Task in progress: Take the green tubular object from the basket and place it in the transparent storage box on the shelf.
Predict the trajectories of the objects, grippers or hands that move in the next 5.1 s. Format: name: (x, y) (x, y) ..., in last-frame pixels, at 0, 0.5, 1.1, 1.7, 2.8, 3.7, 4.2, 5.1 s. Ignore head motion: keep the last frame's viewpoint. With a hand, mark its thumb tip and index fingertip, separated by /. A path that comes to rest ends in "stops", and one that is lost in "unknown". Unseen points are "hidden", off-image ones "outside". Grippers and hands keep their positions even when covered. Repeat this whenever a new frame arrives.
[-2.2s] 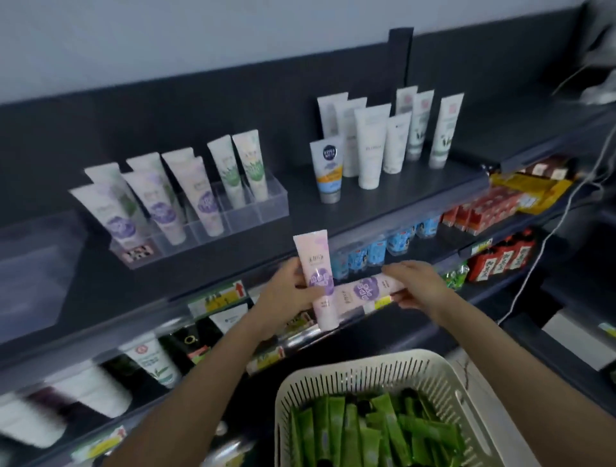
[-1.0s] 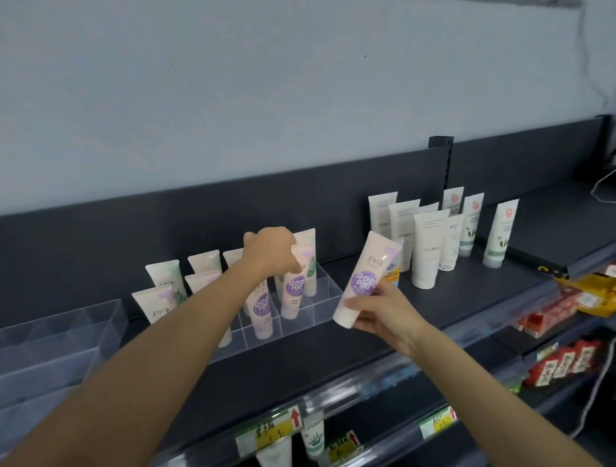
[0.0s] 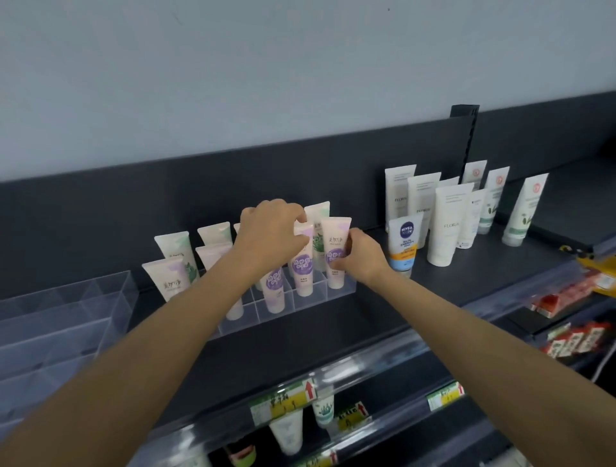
green tube with black cap: hidden hidden outside outside outside (136, 341) outside outside
green tube with black cap: hidden hidden outside outside outside (208, 348) (17, 285) (28, 252)
left hand: (307, 230)/(305, 216) (428, 381)/(419, 354) outside outside outside (145, 262)/(149, 279) outside outside
right hand: (332, 264)/(341, 244) (439, 377)/(434, 361) outside outside outside (222, 267)/(220, 286) (62, 219)/(42, 233) (67, 206)/(64, 217)

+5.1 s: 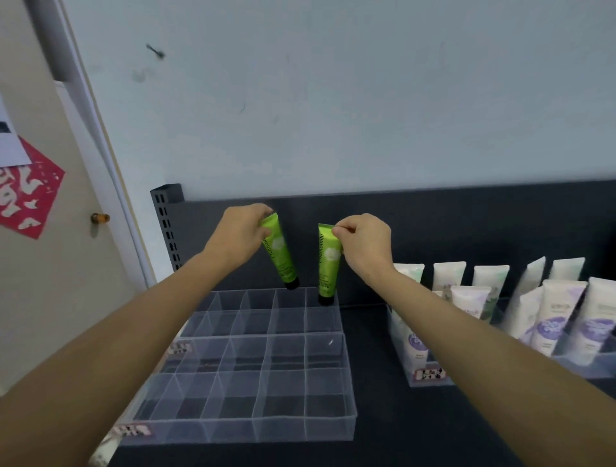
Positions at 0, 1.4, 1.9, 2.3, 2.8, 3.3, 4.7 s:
green tube with black cap: (279, 250) (275, 267) stops
green tube with black cap: (328, 263) (283, 284) (284, 293) stops
left hand: (266, 229)/(269, 214) (255, 250)/(263, 240) (266, 257)/(268, 242) (384, 288)/(385, 258) outside outside outside
right hand: (340, 225)/(333, 234) (292, 257)/(290, 258) (303, 252)/(312, 242) (413, 269)/(412, 254) outside outside outside

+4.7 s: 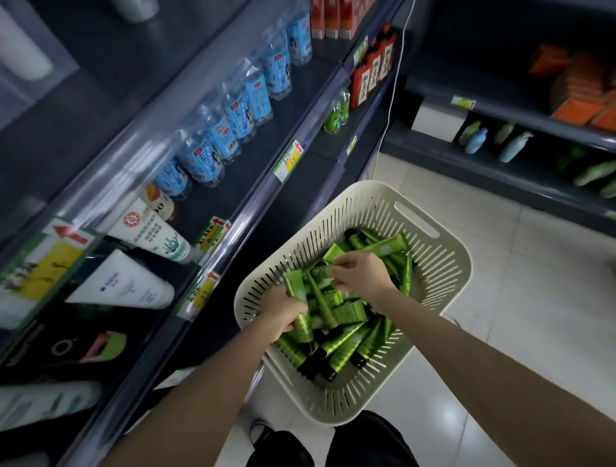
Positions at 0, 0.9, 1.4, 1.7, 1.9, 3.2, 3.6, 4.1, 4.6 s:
green tube with black cap: (298, 308) (138, 169) hidden hidden hidden outside stops
green tube with black cap: (322, 301) (191, 145) hidden hidden hidden outside outside stops
left hand: (304, 313)/(305, 298) (134, 139)/(98, 144) unknown
right hand: (329, 270)/(333, 269) (139, 26)/(159, 58) unknown

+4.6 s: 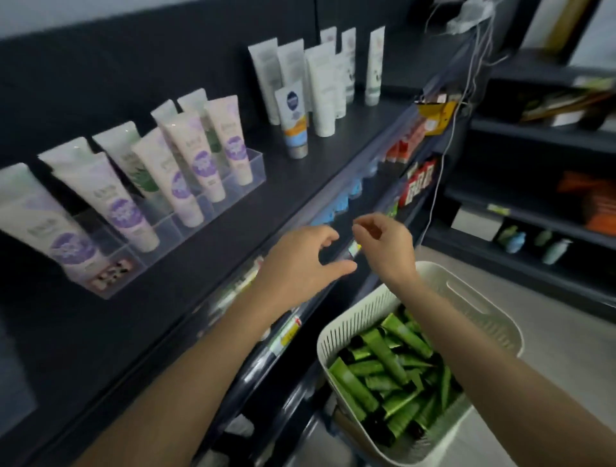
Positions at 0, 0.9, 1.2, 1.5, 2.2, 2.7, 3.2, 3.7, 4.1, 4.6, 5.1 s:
green tube with black cap: hidden (376, 367) (376, 367) (371, 383) (387, 364) (369, 297) (236, 208) outside outside outside outside
green tube with black cap: hidden (379, 343) (401, 337) (411, 342) (407, 343) (393, 262) (261, 157) outside outside outside outside
left hand: (354, 263)/(337, 236) (362, 327)/(357, 328) (364, 346)/(367, 351) (349, 361)/(355, 364) (377, 360)/(373, 354) (365, 271)/(361, 272) (227, 161)/(231, 162) outside outside outside outside
right hand: (357, 226)/(354, 225) (387, 355)/(390, 359) (399, 345)/(402, 344) (407, 336)/(416, 347) (407, 336)/(416, 342) (387, 255)/(404, 261) (273, 154)/(272, 156) outside/(3, 169) outside outside outside

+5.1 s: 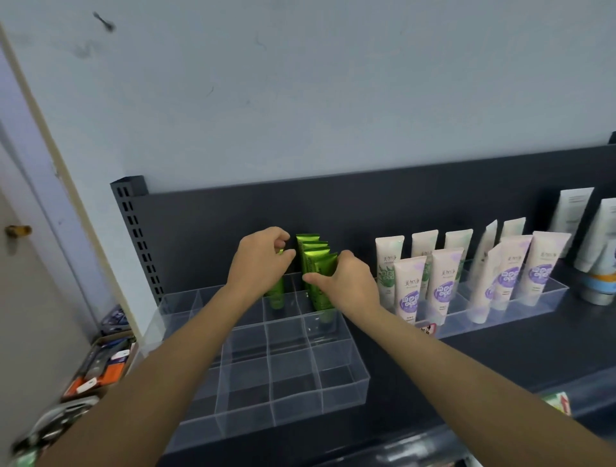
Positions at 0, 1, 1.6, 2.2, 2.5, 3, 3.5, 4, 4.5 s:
green tube with black cap: (324, 282) (358, 290) hidden hidden hidden hidden hidden hidden hidden
left hand: (291, 247)/(289, 233) (538, 300)/(526, 273) outside outside outside outside outside outside outside
right hand: (304, 273)/(334, 269) (540, 321)/(551, 303) outside outside outside outside outside outside outside

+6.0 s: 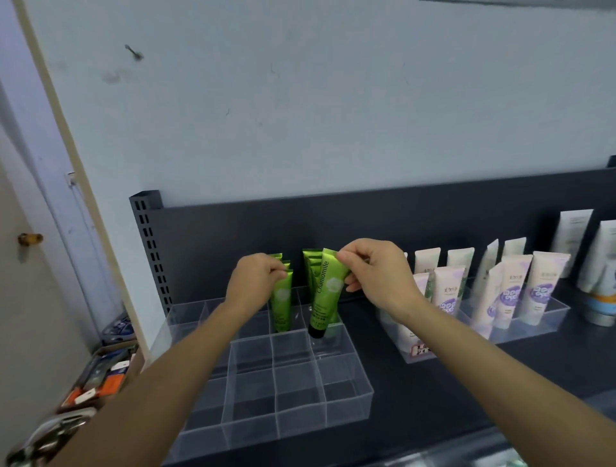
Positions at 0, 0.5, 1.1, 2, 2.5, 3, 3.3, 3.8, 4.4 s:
green tube with black cap: (281, 300) (271, 289) hidden hidden hidden hidden hidden hidden hidden
green tube with black cap: (327, 293) (285, 295) (277, 303) hidden hidden hidden hidden hidden hidden
left hand: (284, 271)/(287, 269) (274, 266)/(277, 264) (278, 247)/(278, 234) outside outside outside outside outside outside
right hand: (341, 252)/(336, 263) (297, 260)/(292, 270) (312, 257)/(300, 251) outside outside outside outside outside outside

